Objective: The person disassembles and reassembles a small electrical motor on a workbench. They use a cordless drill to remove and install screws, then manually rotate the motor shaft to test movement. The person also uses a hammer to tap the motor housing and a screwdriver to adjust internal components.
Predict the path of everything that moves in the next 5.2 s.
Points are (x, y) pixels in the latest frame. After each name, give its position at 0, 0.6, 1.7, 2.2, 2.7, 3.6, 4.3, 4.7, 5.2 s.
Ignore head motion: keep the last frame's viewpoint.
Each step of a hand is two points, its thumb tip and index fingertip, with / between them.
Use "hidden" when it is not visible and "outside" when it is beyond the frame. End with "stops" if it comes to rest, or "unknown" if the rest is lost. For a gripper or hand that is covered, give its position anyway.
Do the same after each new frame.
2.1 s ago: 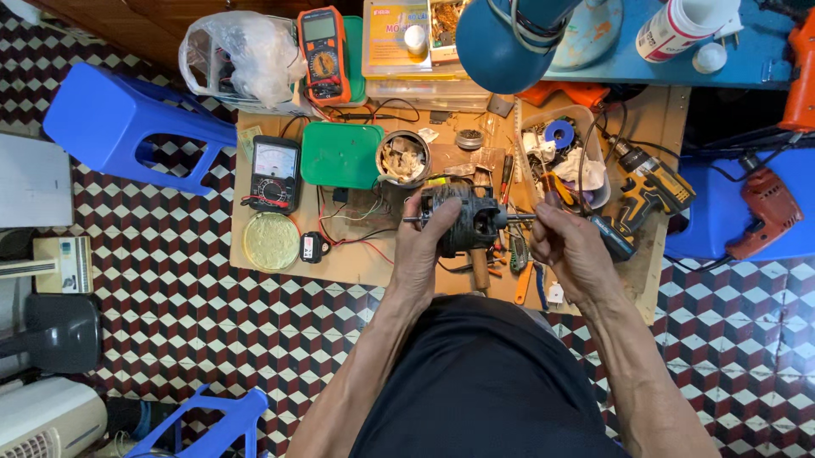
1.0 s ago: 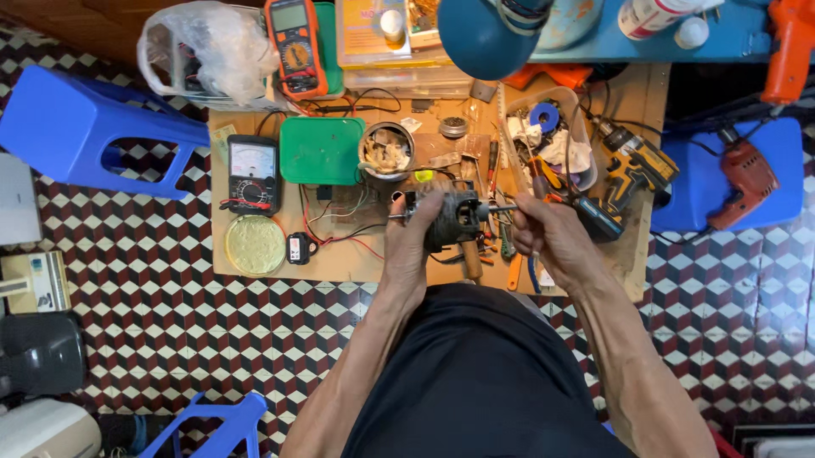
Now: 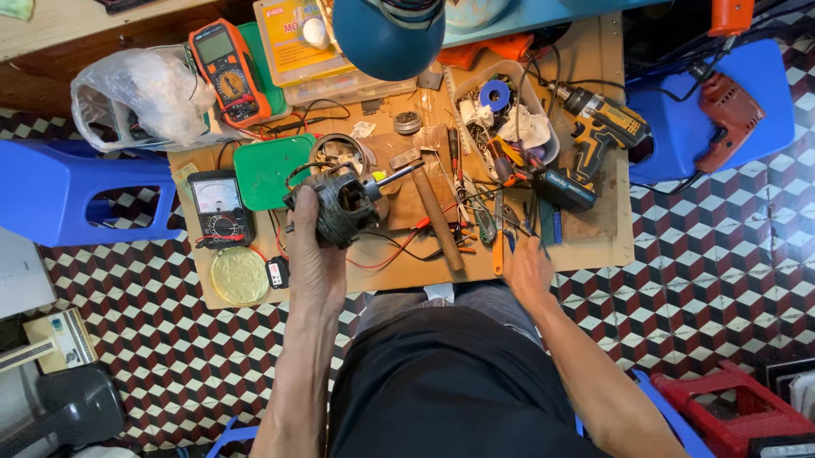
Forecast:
small dark electric motor: (339, 207) (330, 197) (318, 194) (333, 193) (329, 195) (331, 189) (332, 194) (351, 200) (350, 201)
blue-handled pliers: (516, 229) (523, 203) (455, 165) (453, 146) (448, 154) (496, 175) (494, 151) (440, 154) (440, 154)
left hand: (304, 195)/(319, 178) (293, 185)/(300, 166) (310, 205)/(288, 173) (322, 199)/(306, 168) (310, 191)/(313, 167) (309, 174)/(307, 163) (302, 171)/(323, 169) (307, 174)/(349, 177) (310, 175)/(346, 178)
right hand: (507, 254)/(521, 242) (531, 214)/(534, 221) (425, 167)/(429, 174) (420, 158)/(425, 143) (422, 167)/(425, 149) (447, 183)/(494, 151) (484, 169)/(517, 141) (420, 204)/(418, 186) (429, 190)/(442, 218)

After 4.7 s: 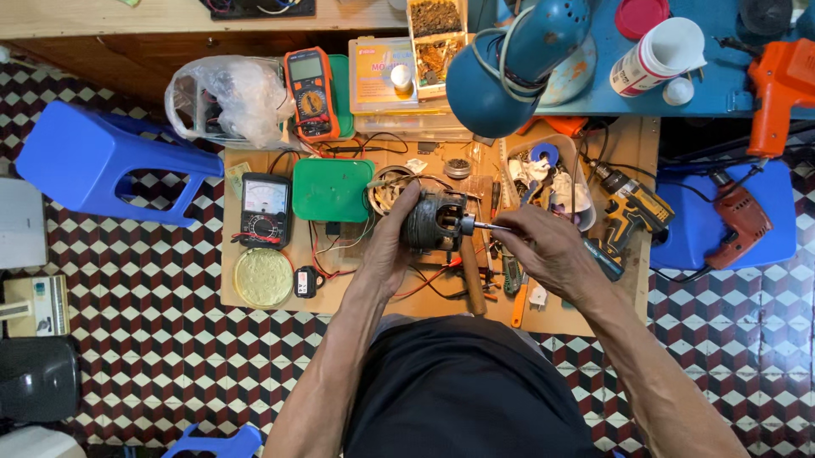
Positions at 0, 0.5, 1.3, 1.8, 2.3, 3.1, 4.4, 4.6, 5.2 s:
small dark electric motor: (436, 221) (435, 222) (435, 222) (435, 220) (437, 217) (440, 211) (454, 222) (456, 239) (401, 198)
left hand: (411, 190)/(436, 202) (413, 192)/(433, 202) (410, 190)/(434, 197) (405, 188)/(432, 194) (411, 188)/(433, 200) (418, 192)/(423, 187) (466, 226)/(419, 216) (474, 288)/(420, 250) (406, 242)/(362, 168)
right hand: (496, 238)/(495, 223) (505, 229)/(508, 256) (511, 237)/(514, 255) (505, 240)/(514, 260) (514, 221)/(520, 264) (523, 208)/(541, 248) (484, 238)/(469, 226) (476, 231)/(452, 228) (388, 157)/(388, 189)

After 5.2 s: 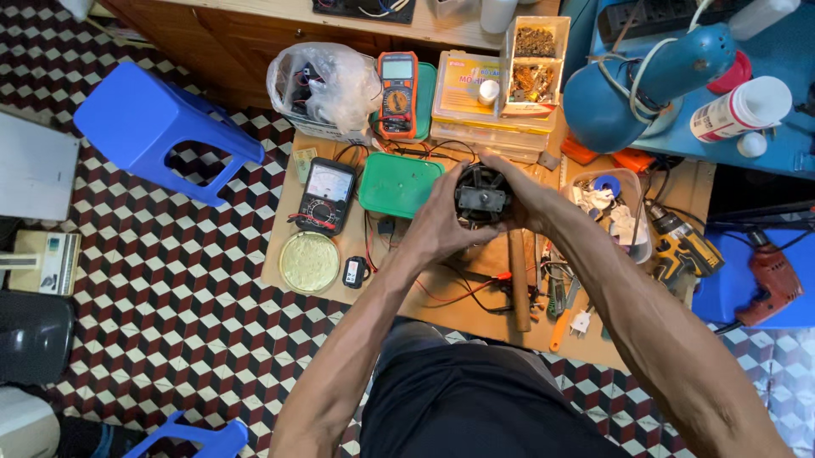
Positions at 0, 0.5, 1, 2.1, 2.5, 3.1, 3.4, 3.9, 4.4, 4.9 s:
small dark electric motor: (481, 197) (488, 195) (472, 196) (458, 188) (473, 184) (463, 189) stops
small bottle with yellow-green cap: (516, 217) (516, 217) (520, 221) (780, 66) stops
crumpled white tissue: (625, 225) (625, 225) (625, 225) (625, 225) (625, 225) (648, 214) (643, 219) (607, 227) (620, 218) (630, 212)
left hand: (496, 236)/(465, 159) (493, 221)/(486, 163) (488, 217)/(472, 159) (491, 200)/(459, 145) (496, 192)/(455, 141) (526, 193)/(506, 148) (643, 220)/(667, 185) (592, 235)/(607, 229) (607, 235)/(622, 236) (640, 215)/(631, 210)
right hand: (489, 154)/(475, 186) (591, 175)/(563, 190) (505, 227)/(527, 202) outside (635, 233)/(631, 227) (646, 216)/(651, 213) (642, 228)/(627, 221) (687, 248)/(649, 214) (649, 215)/(642, 195) (686, 278)/(682, 282)

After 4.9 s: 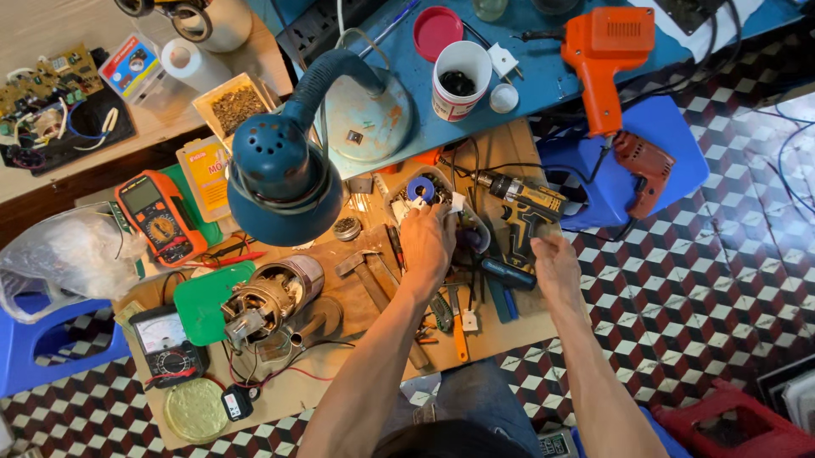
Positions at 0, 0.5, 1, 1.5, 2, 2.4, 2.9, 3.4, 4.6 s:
small dark electric motor: (256, 316) (256, 316) (256, 316) (257, 314) (248, 315) (259, 311) (262, 306) (266, 306) (275, 295)
crumpled white tissue: (448, 210) (417, 219) stops
yellow and black cordless drill: (527, 211) (518, 201) (561, 280) (395, 442) (272, 417) (239, 449) outside (236, 437) (156, 387)
left hand: (453, 215)/(445, 210) (406, 321)/(380, 288) (249, 363)/(190, 308) (282, 334)/(228, 291) (271, 339)/(226, 285) (271, 340)/(238, 273) (283, 335)/(242, 270) (281, 332)/(245, 270) (290, 327)/(257, 262)
right hand: (536, 238)/(541, 237) (511, 212)/(521, 210) (560, 293)/(575, 276) (411, 411)/(420, 403) (292, 414)/(306, 382) (269, 447)/(285, 407) (254, 457)/(274, 419) (288, 444)/(283, 365) (197, 393)/(211, 349)

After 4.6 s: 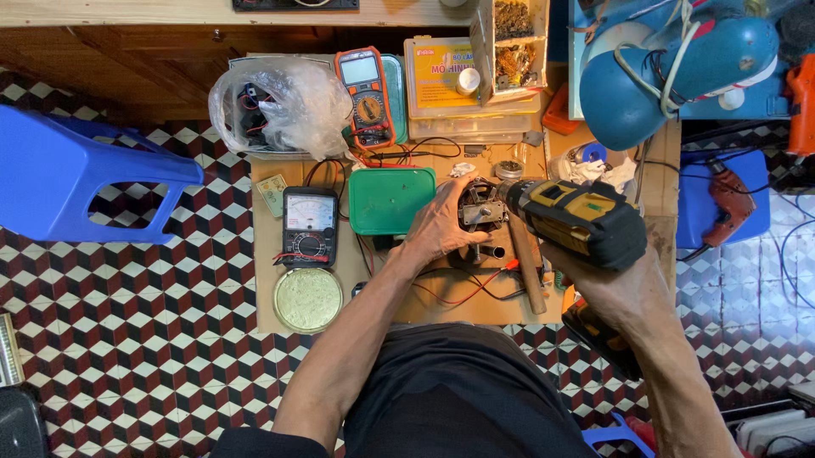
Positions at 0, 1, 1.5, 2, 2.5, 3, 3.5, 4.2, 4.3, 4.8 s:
yellow and black cordless drill: (582, 221) (546, 192) (571, 234) (542, 253) (543, 254) (539, 262) (525, 258) (638, 283) (628, 275) (605, 267)
right hand: (542, 250)/(550, 217) (528, 225)/(528, 193) (532, 269)/(534, 229) (511, 284)/(509, 248) (512, 287)/(512, 249) (515, 292)/(514, 263) (499, 284)/(504, 261) (590, 307)/(604, 278) (583, 298)/(599, 271) (563, 293)/(578, 267)

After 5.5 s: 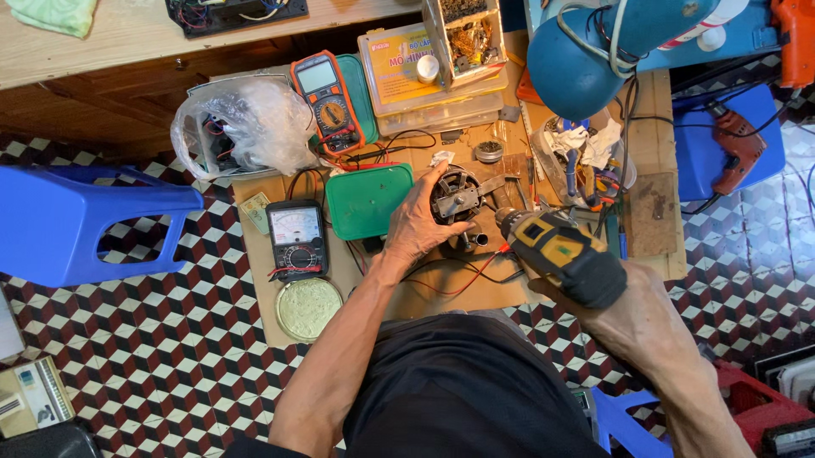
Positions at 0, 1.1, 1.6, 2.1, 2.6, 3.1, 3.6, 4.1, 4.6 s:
yellow and black cordless drill: (564, 258) (598, 229) (551, 193) (543, 190) (516, 181) (519, 179) (540, 254) stops
right hand: (539, 289)/(548, 259) (569, 260)/(574, 226) (515, 233)/(517, 198) (509, 231)/(513, 195) (485, 219)/(483, 186) (499, 221)/(507, 190) (514, 297)/(513, 265) (518, 292)/(510, 261) (515, 296)/(507, 267)

